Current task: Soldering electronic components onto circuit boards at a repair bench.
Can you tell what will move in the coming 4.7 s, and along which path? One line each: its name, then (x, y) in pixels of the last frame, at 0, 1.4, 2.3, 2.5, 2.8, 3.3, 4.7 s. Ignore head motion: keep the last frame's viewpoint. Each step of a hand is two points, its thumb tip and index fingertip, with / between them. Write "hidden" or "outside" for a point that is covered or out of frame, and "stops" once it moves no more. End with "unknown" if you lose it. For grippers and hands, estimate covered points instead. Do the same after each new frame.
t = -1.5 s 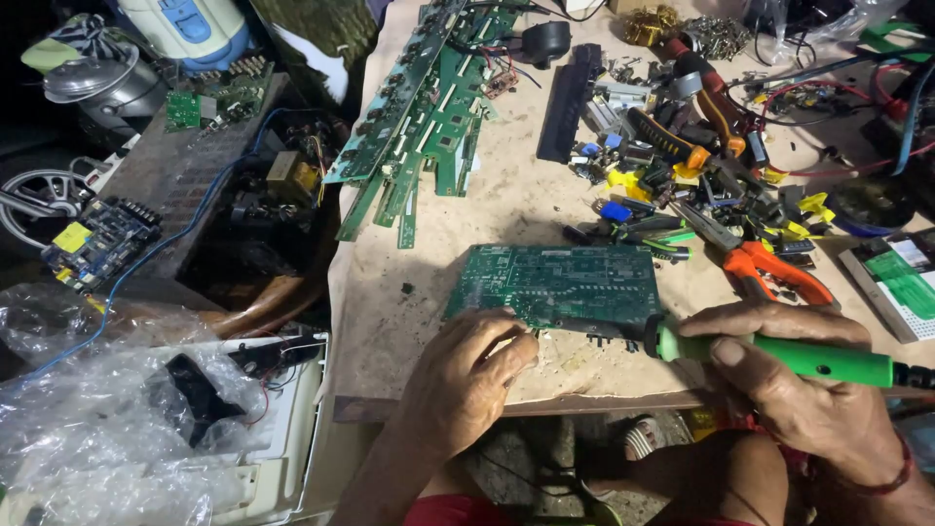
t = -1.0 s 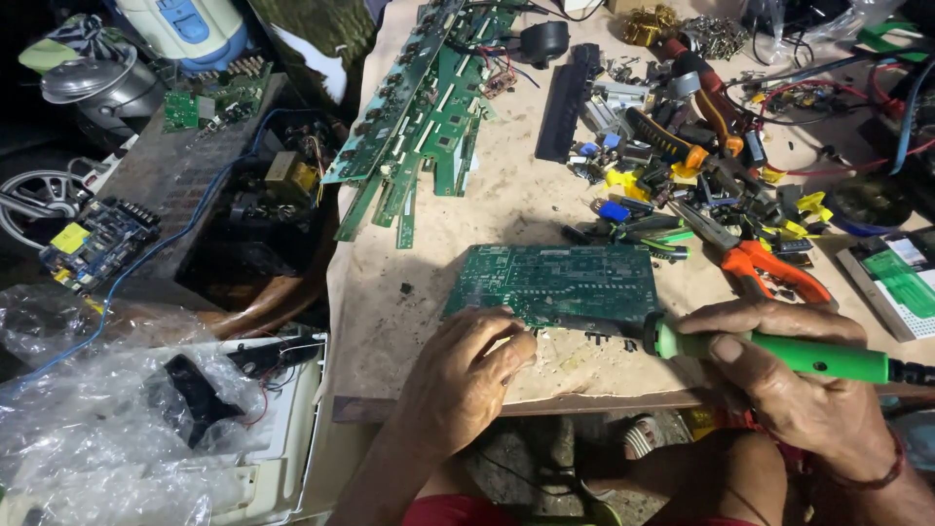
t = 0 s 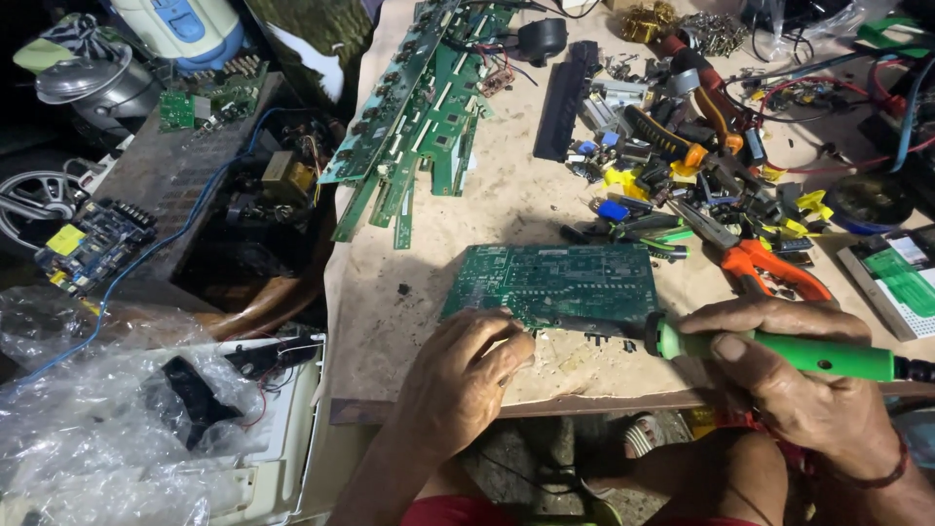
green rectangular circuit board: (554, 286) (556, 286) (553, 288) (548, 289) (545, 283) (534, 268) (572, 248)
green-handled soldering iron: (716, 346) (716, 345) (682, 341) (630, 333) (627, 327) (644, 274) (711, 213)
thin metal tweezers: hidden hidden hidden hidden (457, 371) (493, 350) (473, 259)
left hand: (496, 349)/(528, 345) (508, 349)/(531, 344) (500, 362)/(509, 350) (471, 373)/(486, 349) (463, 373)/(476, 353) (521, 313)/(504, 297) (454, 260)/(457, 257)
right hand: (718, 333)/(687, 327) (720, 333)/(689, 326) (654, 405)/(674, 356) (659, 371)/(619, 337) (649, 361)/(618, 331) (652, 325)/(634, 282) (690, 262)/(711, 213)

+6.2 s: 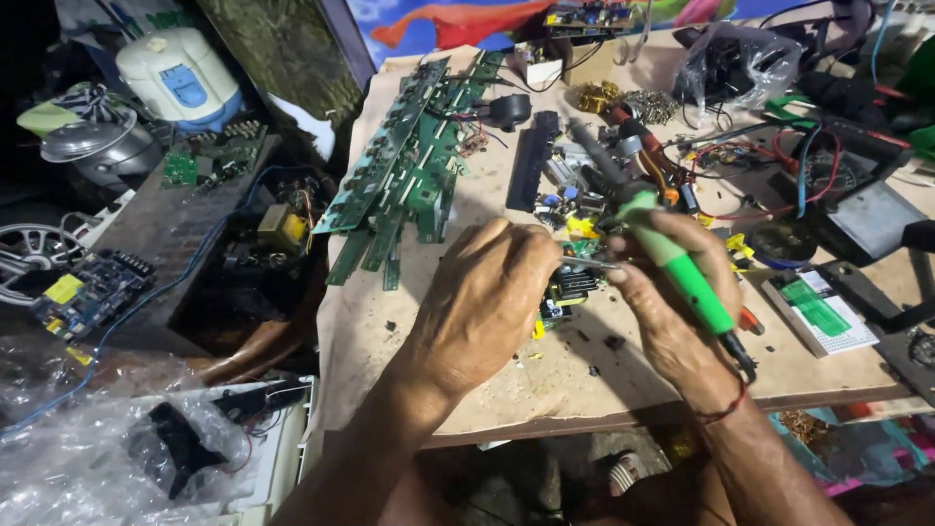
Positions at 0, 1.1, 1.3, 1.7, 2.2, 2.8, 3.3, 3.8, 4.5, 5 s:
green rectangular circuit board: (552, 289) (473, 259) (469, 262) (470, 268) (468, 293) (465, 285) (456, 290) stops
green-handled soldering iron: (646, 222) (672, 277) (656, 275) (654, 279) (642, 283) (627, 283) (584, 267) (596, 269) (605, 286) (562, 285)
thin metal tweezers: (587, 264) (591, 288) (583, 289) (583, 291) (578, 302) (558, 293) (518, 280) (528, 282) (536, 287) (511, 287)
left hand: (528, 259)/(548, 269) (503, 271)/(455, 165) (493, 245)/(444, 177) (486, 242)/(443, 182) (439, 212)/(430, 217) (433, 228)/(418, 200) (430, 232)/(396, 198) (442, 239)/(402, 203) (441, 243)/(405, 204) (432, 236)/(395, 203)
right hand: (608, 260)/(652, 204) (648, 297)/(684, 273) (635, 294)/(668, 273) (633, 294)/(664, 272) (622, 305)/(649, 280) (604, 310)/(637, 283) (562, 288)/(587, 264) (573, 292)/(605, 264) (576, 306)/(610, 279) (539, 299)/(564, 276)

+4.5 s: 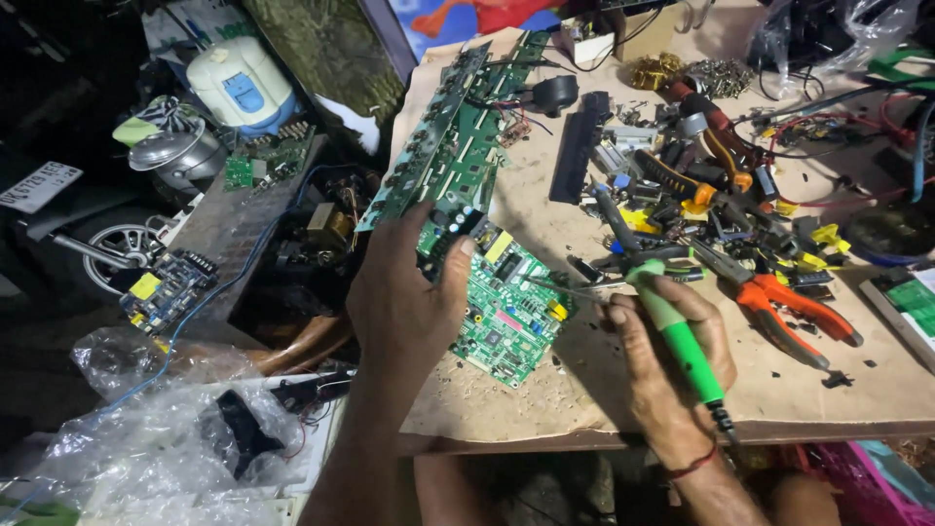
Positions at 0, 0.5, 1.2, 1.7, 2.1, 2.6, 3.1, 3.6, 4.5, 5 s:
green rectangular circuit board: (495, 295) (490, 296) (478, 296) (468, 297) (467, 303) (471, 297) (501, 302) (549, 310) (539, 349) (520, 344)
green-handled soldering iron: (652, 288) (602, 286) (574, 302) (565, 312) (562, 316) (586, 332) (757, 343) (835, 335) (616, 360) (592, 369)
thin metal tweezers: (573, 289) (544, 289) (524, 291) (522, 301) (521, 305) (529, 315) (645, 321) (695, 333) (669, 330) (669, 330)
left hand: (467, 244)/(429, 203) (456, 237)/(420, 201) (438, 239)/(410, 209) (439, 255)/(410, 211) (419, 258)/(402, 217) (468, 291)/(407, 217) (518, 320)/(456, 216) (575, 335)/(512, 253) (541, 400)/(545, 312) (506, 384)/(538, 294)
right hand: (618, 311)/(658, 281) (576, 302)/(603, 277) (566, 332)/(575, 299) (573, 394)/(571, 317) (584, 353)/(566, 319) (574, 410)/(601, 337) (720, 356)/(786, 333) (770, 346)/(849, 329) (586, 420)/(614, 359) (556, 405)/(588, 368)

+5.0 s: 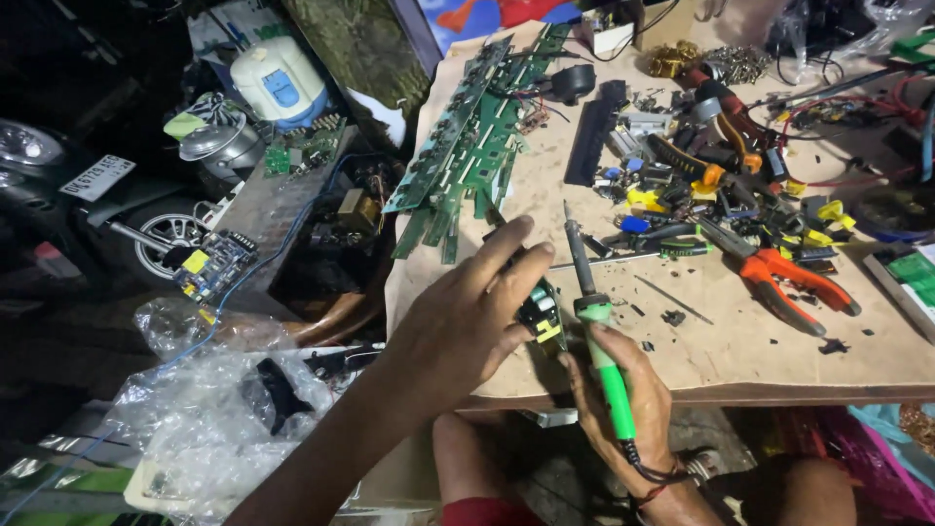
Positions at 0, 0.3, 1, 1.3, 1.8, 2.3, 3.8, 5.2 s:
green rectangular circuit board: (532, 304) (523, 294) (532, 301) (506, 293) (494, 298) (499, 294) (570, 276) (549, 282)
green-handled soldering iron: (598, 329) (590, 332) (758, 265) outside hidden outside outside hidden
thin metal tweezers: (673, 300) (673, 300) (673, 300) (673, 300) (673, 300) (673, 300) (691, 347) (599, 273)
left hand: (519, 338)/(547, 253) (500, 336)/(506, 254) (515, 344)/(519, 260) (497, 348)/(482, 273) (460, 300)/(459, 271) (468, 314)/(475, 278) (576, 290)/(598, 213) (527, 249)/(562, 176)
right hand: (565, 364)/(595, 329) (564, 369)/(589, 334) (738, 292)/(743, 260) outside unknown

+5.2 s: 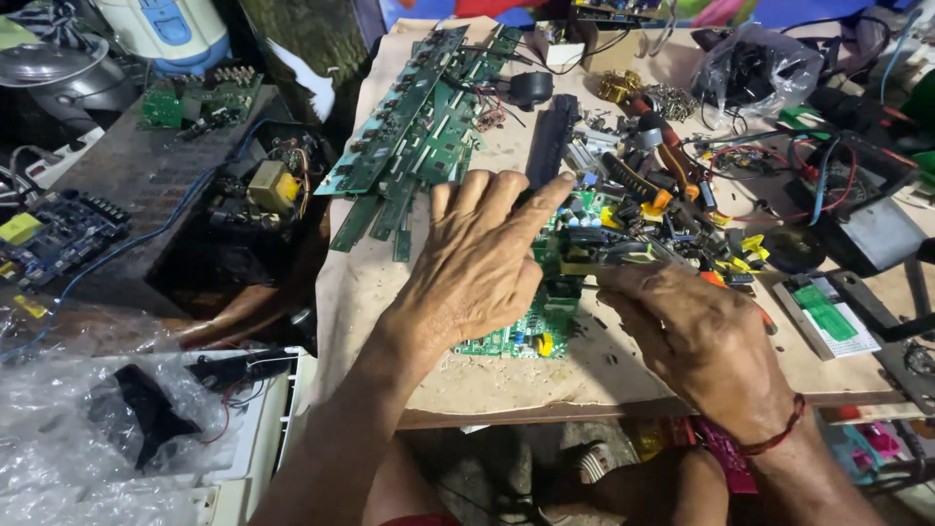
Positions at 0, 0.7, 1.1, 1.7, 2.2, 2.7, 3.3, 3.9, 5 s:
green rectangular circuit board: (538, 292) (551, 293) (562, 287) (572, 283) (574, 292) (570, 300) (511, 307) (553, 276) (529, 283)
thin metal tweezers: (590, 286) (592, 303) (579, 321) (579, 332) (574, 341) (574, 353) (519, 370) (545, 325) hidden
left hand: (514, 255)/(564, 181) (533, 265)/(577, 188) (535, 273)/(579, 190) (552, 320)/(579, 211) (582, 397)/(586, 232) (560, 412)/(582, 237) (497, 384)/(557, 206) (525, 330)/(523, 339) (580, 387)/(507, 302)
right hand: (610, 306)/(601, 280) (616, 330)/(616, 316) (580, 365)/(584, 349) (582, 382)/(580, 366) (569, 400)/(570, 375) (603, 382)/(607, 348) (560, 362)/(567, 365) (567, 355)/(576, 368) (567, 404)/(574, 374)

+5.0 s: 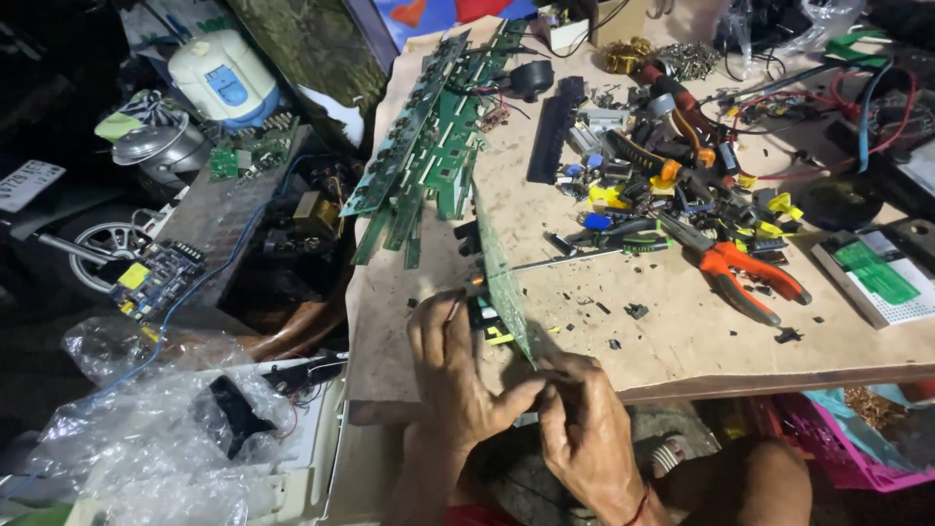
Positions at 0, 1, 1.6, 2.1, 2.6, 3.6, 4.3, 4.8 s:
green rectangular circuit board: (500, 278) (535, 285) (535, 291) (521, 270) (521, 277) (505, 279) stops
green-handled soldering iron: hidden hidden outside hidden hidden (599, 456) (583, 450) (570, 456)
left hand: (547, 375)/(476, 298) (557, 364)/(481, 337) (563, 374)/(487, 316) (551, 378)/(491, 294) (553, 386)/(486, 301) (542, 387)/(484, 285) stops
right hand: (554, 392)/(560, 362) (814, 440)/(809, 410) outside unknown

